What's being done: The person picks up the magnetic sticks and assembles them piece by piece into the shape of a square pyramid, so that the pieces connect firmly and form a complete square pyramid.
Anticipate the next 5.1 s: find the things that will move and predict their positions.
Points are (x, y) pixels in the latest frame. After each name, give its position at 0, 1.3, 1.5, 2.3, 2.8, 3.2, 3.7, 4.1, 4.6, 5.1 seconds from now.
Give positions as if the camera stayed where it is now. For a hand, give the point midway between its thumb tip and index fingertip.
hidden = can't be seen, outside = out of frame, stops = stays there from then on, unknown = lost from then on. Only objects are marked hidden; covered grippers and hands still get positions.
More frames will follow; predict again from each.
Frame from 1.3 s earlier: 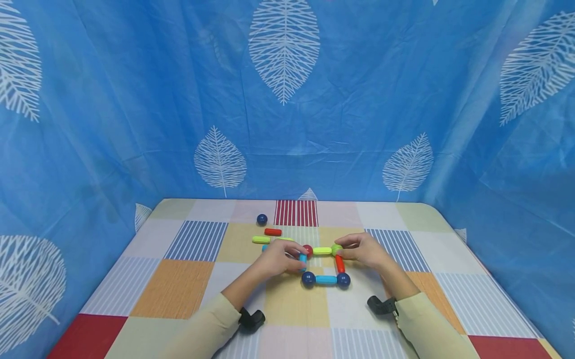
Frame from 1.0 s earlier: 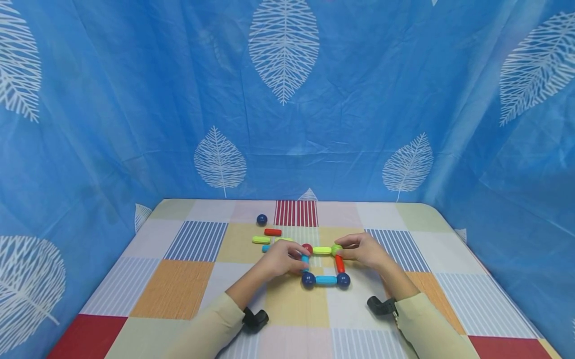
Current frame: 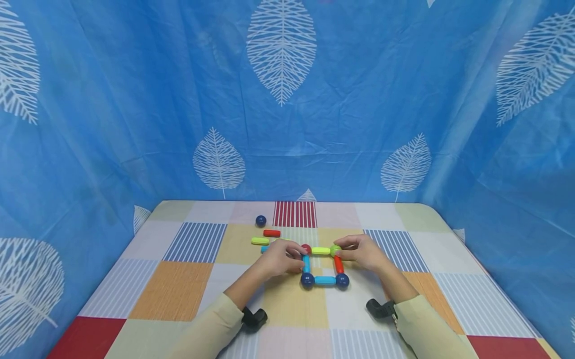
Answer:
light blue magnetic stick: (266, 249) (272, 250) (272, 250) (285, 252) (298, 260) (306, 267) (308, 269) (309, 269) (308, 269) (318, 275)
left hand: (308, 262) (277, 250) (278, 251) (290, 255) (301, 263) (310, 269) (312, 271) (312, 270) (307, 251) (304, 258)
right hand: (337, 251) (337, 251) (337, 250) (337, 251) (337, 251) (337, 251) (337, 251) (337, 250) (336, 272) (344, 268)

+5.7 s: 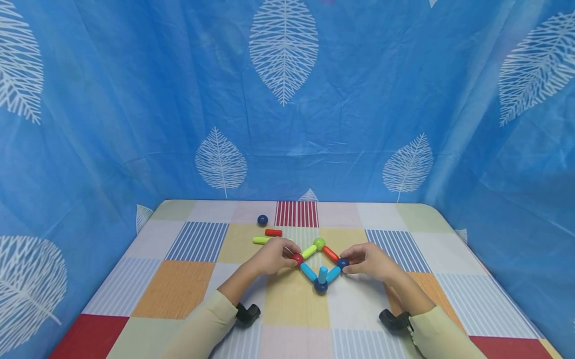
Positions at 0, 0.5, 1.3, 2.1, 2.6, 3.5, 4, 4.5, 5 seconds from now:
light blue magnetic stick: (308, 272) (308, 272) (308, 272) (308, 272) (308, 272) (308, 272) (308, 272) (311, 274) (316, 282)
light blue magnetic stick: (323, 275) (323, 275) (323, 275) (323, 275) (323, 275) (323, 275) (323, 275) (327, 276) (336, 275)
lime green magnetic stick: (261, 240) (263, 240) (265, 240) (265, 240) (276, 239) (295, 247) (298, 251) (298, 254) (301, 266)
left hand: (302, 262) (285, 248) (271, 242) (271, 242) (283, 242) (299, 248) (302, 251) (301, 257) (306, 246)

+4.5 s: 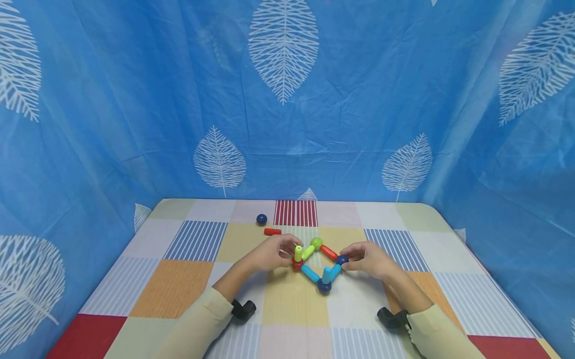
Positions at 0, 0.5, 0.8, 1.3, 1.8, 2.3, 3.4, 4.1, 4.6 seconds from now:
light blue magnetic stick: (310, 273) (315, 281) (314, 282) (327, 273) stops
light blue magnetic stick: (326, 275) (336, 274) (335, 276) (339, 254) stops
lime green magnetic stick: (297, 253) (301, 266) (299, 267) (317, 274) stops
left hand: (300, 257) (305, 246) (307, 248) (296, 259) (295, 261) (292, 252) (290, 243) stops
right hand: (344, 262) (344, 272) (330, 282) (338, 264) stops

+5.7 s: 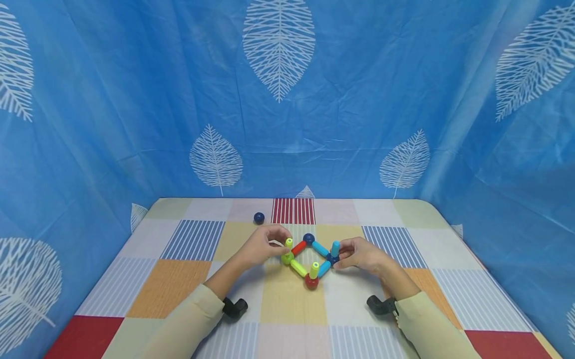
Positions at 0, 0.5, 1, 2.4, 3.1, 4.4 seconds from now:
light blue magnetic stick: (323, 268) (323, 268) (326, 268) (318, 247) stops
light blue magnetic stick: (335, 248) (335, 248) (335, 247) (306, 228) stops
lime green magnetic stick: (314, 270) (314, 270) (318, 272) (332, 246) stops
lime green magnetic stick: (288, 245) (288, 246) (289, 251) (311, 268) stops
left hand: (292, 246) (292, 248) (287, 256) (287, 258) (287, 255) (279, 233)

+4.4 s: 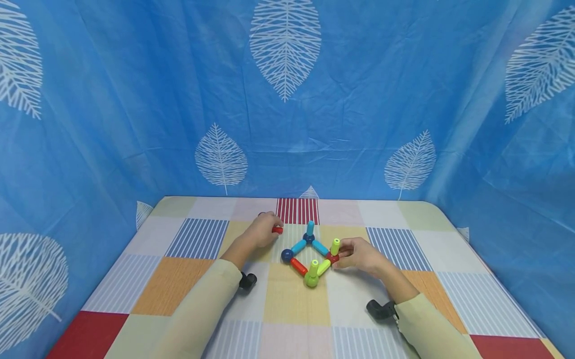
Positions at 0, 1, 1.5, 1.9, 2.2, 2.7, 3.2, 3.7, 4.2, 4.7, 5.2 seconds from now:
magnetic stick and ball frame: (311, 257) (311, 257) (311, 257) (311, 257) (311, 257) (309, 254) (309, 254) (299, 245) stops
light blue magnetic stick: (321, 247) (321, 247) (321, 247) (321, 247) (321, 247) (316, 242) (316, 242) (299, 232) stops
light blue magnetic stick: (311, 228) (311, 228) (311, 228) (311, 228) (311, 228) (304, 225) (304, 225) (286, 220) stops
lime green magnetic stick: (335, 246) (335, 246) (335, 246) (335, 246) (335, 246) (332, 237) (332, 237) (315, 221) stops
lime green magnetic stick: (314, 268) (314, 268) (314, 268) (314, 268) (314, 268) (319, 263) (318, 262) (317, 247) stops
red magnetic stick: (277, 229) (285, 229) (287, 234) (288, 244) (288, 244) (289, 246) (288, 246) (285, 245) stops
left hand: (283, 232) (289, 233) (291, 237) (292, 244) (291, 245) (291, 252) (289, 258) (286, 258) (284, 253) stops
right hand: (335, 262) (335, 261) (334, 262) (334, 262) (334, 261) (334, 252) (320, 273) (318, 260) stops

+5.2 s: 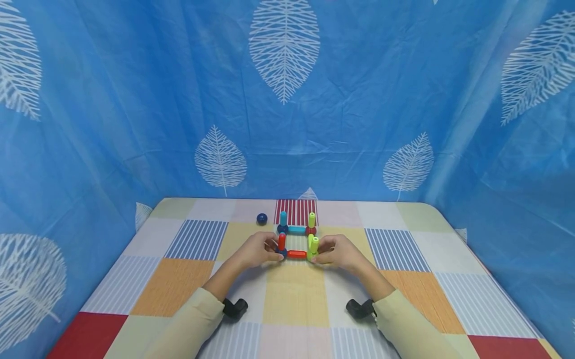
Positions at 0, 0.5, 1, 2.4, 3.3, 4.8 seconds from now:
left hand: (284, 254) (286, 242) (289, 240) (292, 225) (281, 220) (266, 219)
right hand: (316, 258) (313, 244) (307, 241) (308, 227) (311, 231) (313, 257)

